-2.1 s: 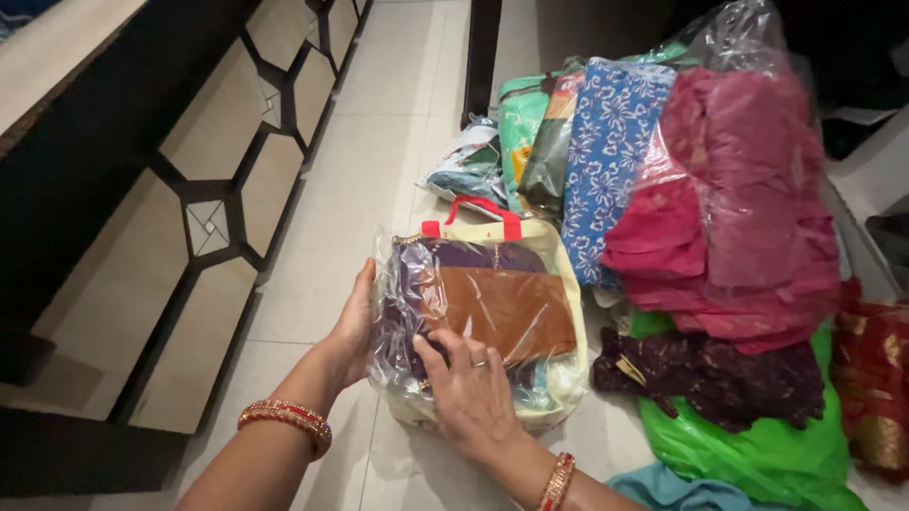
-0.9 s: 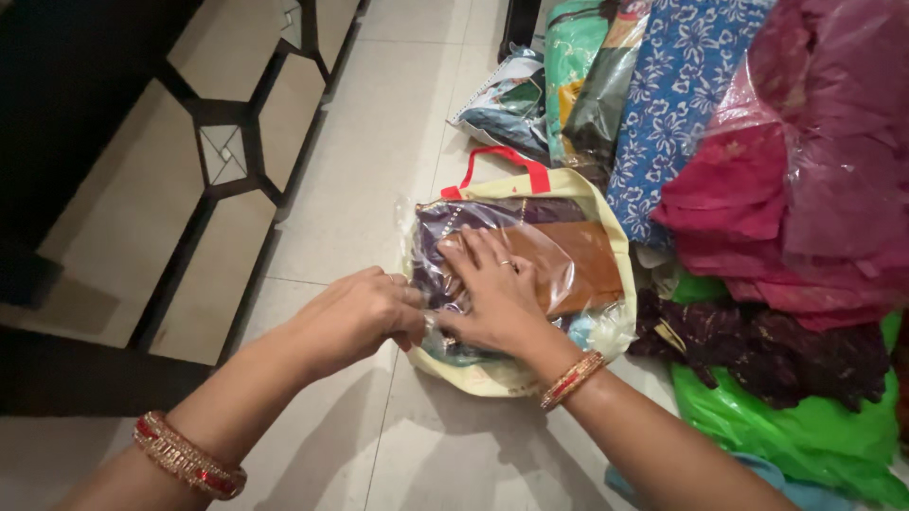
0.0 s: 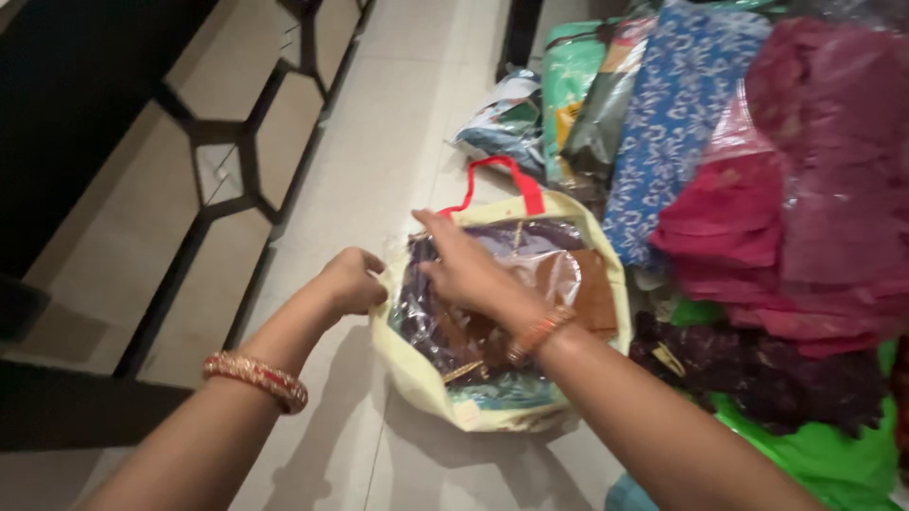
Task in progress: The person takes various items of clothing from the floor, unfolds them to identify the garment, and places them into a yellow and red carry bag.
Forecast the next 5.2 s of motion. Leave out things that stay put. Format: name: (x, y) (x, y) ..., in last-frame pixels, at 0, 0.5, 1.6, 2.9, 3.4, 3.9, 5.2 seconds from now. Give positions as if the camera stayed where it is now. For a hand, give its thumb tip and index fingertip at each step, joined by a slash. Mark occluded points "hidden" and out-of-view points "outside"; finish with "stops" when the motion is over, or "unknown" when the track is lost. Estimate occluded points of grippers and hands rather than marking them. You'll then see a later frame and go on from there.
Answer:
yellow carry bag with red handles: (501, 309) (476, 322) (503, 320) (479, 324) (493, 319) (500, 310) (512, 301)
plastic-wrapped brown and purple garment: (508, 298) (489, 305) (501, 308) (480, 320) (476, 310) (466, 294) (469, 289)
left hand: (382, 296)/(382, 269) (390, 276)/(384, 281) (434, 254)/(438, 242) (597, 362)/(582, 284) (573, 362)/(575, 295) (567, 367)/(574, 279) (565, 389)/(576, 292)
right hand: (415, 262)/(415, 206) (389, 291)/(409, 262) (413, 321)/(416, 285) (596, 255)/(598, 239) (579, 372)/(590, 314) (605, 375)/(586, 371) (634, 413)/(618, 393)

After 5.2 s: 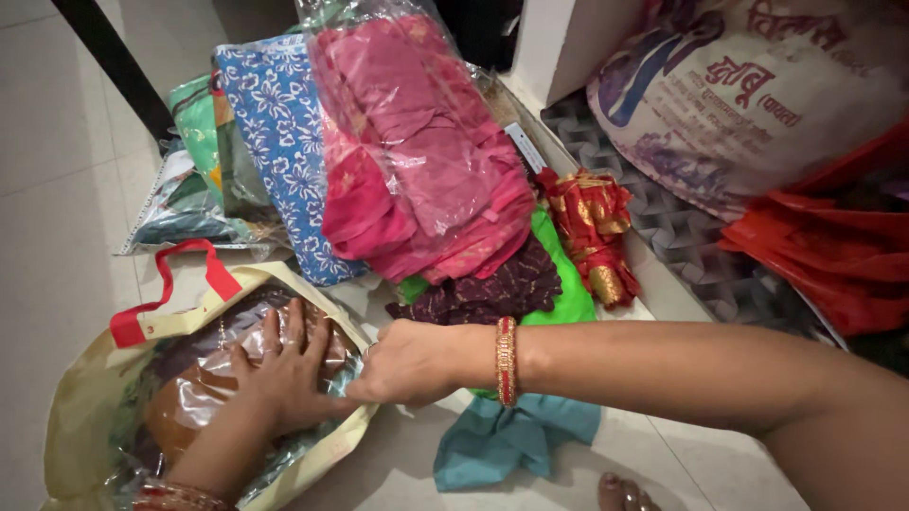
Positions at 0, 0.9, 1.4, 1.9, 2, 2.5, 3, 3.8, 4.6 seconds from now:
yellow carry bag with red handles: (206, 395) (281, 346) (281, 346) (281, 346) (281, 346) (281, 346) (230, 420) (237, 410) (224, 420)
plastic-wrapped brown and purple garment: (227, 380) (238, 364) stops
red and gold cloth bundle: (589, 234) (589, 234) (592, 222) (594, 200) (574, 196) (333, 288) (228, 436) (144, 477) (136, 481)
left hand: (354, 408)/(321, 317) (576, 219)/(550, 200) (554, 236)/(539, 234) (573, 225)/(562, 222) (566, 207)/(565, 201) (302, 280)/(329, 266) (112, 461)/(84, 431) outside/(57, 452) outside
right hand: (395, 395)/(375, 390) (551, 192)/(553, 181) (599, 223)/(630, 190) (638, 148)/(623, 131) (624, 149)/(601, 137) (367, 249)/(343, 253) (219, 408)/(229, 430) (117, 472)/(198, 433) outside/(172, 450)

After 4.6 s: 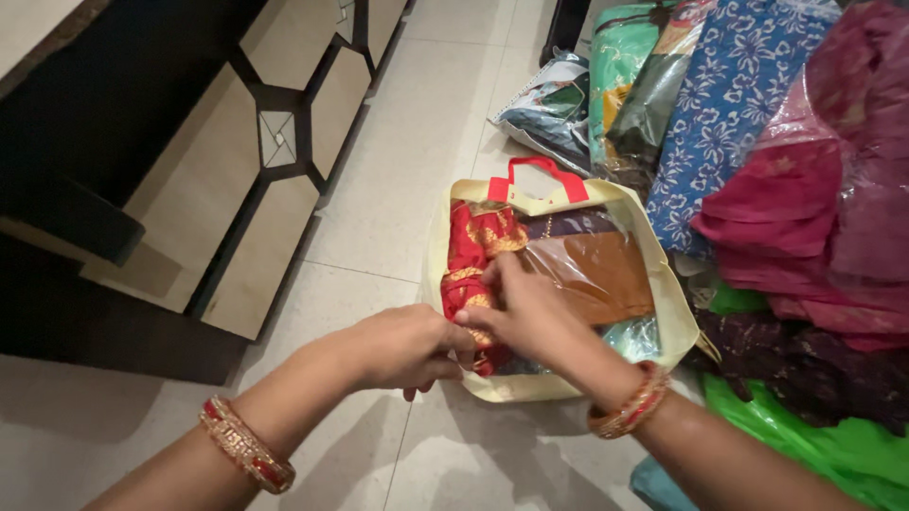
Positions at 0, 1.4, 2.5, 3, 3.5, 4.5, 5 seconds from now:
yellow carry bag with red handles: (561, 291) (752, 429) stops
red and gold cloth bundle: (479, 284) (496, 301) stops
dark maroon patterned cloth: (802, 369) (793, 384) (665, 146) (701, 153) (760, 160) (740, 181) (716, 175)
left hand: (453, 373)/(459, 376) (737, 406)/(723, 400) outside outside (592, 176)/(587, 166) (625, 131)/(590, 133) outside
right hand: (464, 318)/(495, 282) (799, 410)/(864, 406) (773, 38)/(781, 42) outside outside outside outside

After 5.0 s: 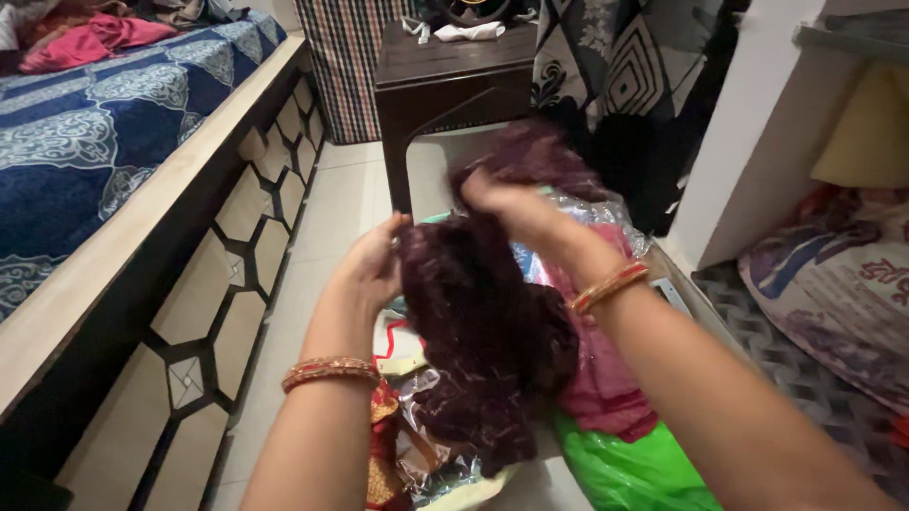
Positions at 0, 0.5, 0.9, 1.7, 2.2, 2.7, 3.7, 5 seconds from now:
dark maroon patterned cloth: (480, 312) (480, 346) (482, 334) (474, 311) (475, 249) (487, 251) (497, 233) (475, 284)
left hand: (391, 213)/(426, 221) (444, 258)/(455, 241) (402, 314)/(440, 286) (433, 164)/(418, 160) (412, 118)/(375, 56) (432, 137)/(388, 94) (453, 206)/(375, 224) (381, 173)/(444, 160)
right hand: (473, 179)/(459, 197) (461, 275)/(437, 209) (496, 254)/(500, 233) (449, 248)/(436, 176) (455, 218)/(449, 177) (468, 138)/(485, 121) (529, 88)/(482, 104) (461, 125)/(444, 81)

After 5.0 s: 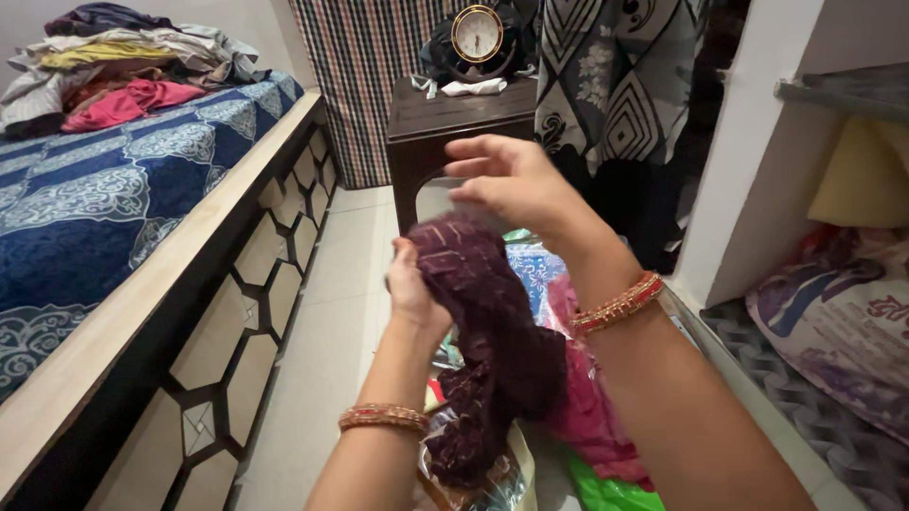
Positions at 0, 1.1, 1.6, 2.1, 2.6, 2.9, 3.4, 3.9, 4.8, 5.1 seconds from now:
dark maroon patterned cloth: (486, 334) (431, 240) (407, 222) (422, 199) (424, 213) (429, 205) (527, 199) (447, 270) (437, 245) (489, 230)
left hand: (397, 233)/(454, 219) (286, 178)/(335, 145) (273, 179)/(321, 129) (266, 171)/(317, 104) (304, 184)/(344, 118) (361, 181)/(390, 137) (451, 216)/(422, 226) (439, 221)/(459, 213) (403, 230)/(430, 206) (490, 265)/(492, 303)
right hand: (470, 191)/(455, 153) (486, 202)/(478, 179) (451, 293)/(435, 270) (460, 200)/(483, 173) (447, 221)/(440, 228) (476, 177)/(422, 171) (579, 142)/(538, 128) (436, 246)/(390, 213) (483, 220)/(446, 222) (556, 212)/(500, 207)

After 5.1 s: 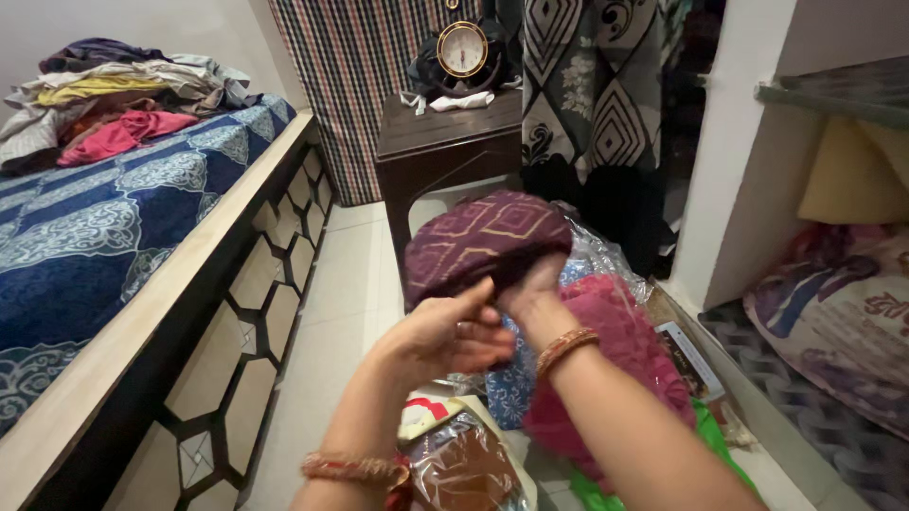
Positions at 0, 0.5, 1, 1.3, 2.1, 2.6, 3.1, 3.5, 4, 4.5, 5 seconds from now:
yellow carry bag with red handles: (454, 461) (454, 461) (454, 461) (454, 461) (454, 461) (454, 461) (454, 461) (447, 460) (445, 471) outside outside
dark maroon patterned cloth: (483, 248) (443, 296) (389, 299) (404, 306) (454, 510) (459, 487) (471, 502) (471, 500) (478, 503) (470, 509) (462, 499)
left hand: (484, 285)/(488, 322) (346, 239)/(438, 246) (316, 295)/(346, 276) (345, 302)/(373, 289) (406, 463)/(399, 457) (475, 499)/(450, 436) outside/(457, 458) (440, 428)/(434, 429) (432, 437)/(430, 433) outside/(463, 467) outside/(439, 459)
right hand: (548, 228)/(492, 225) (423, 285)/(409, 267) (430, 261)/(420, 272) (450, 267)/(420, 286) (487, 447)/(474, 461) (475, 448)/(468, 428) outside/(457, 447) outside/(446, 452) (453, 475)/(440, 445) (474, 507)/(449, 464) outside/(465, 454)

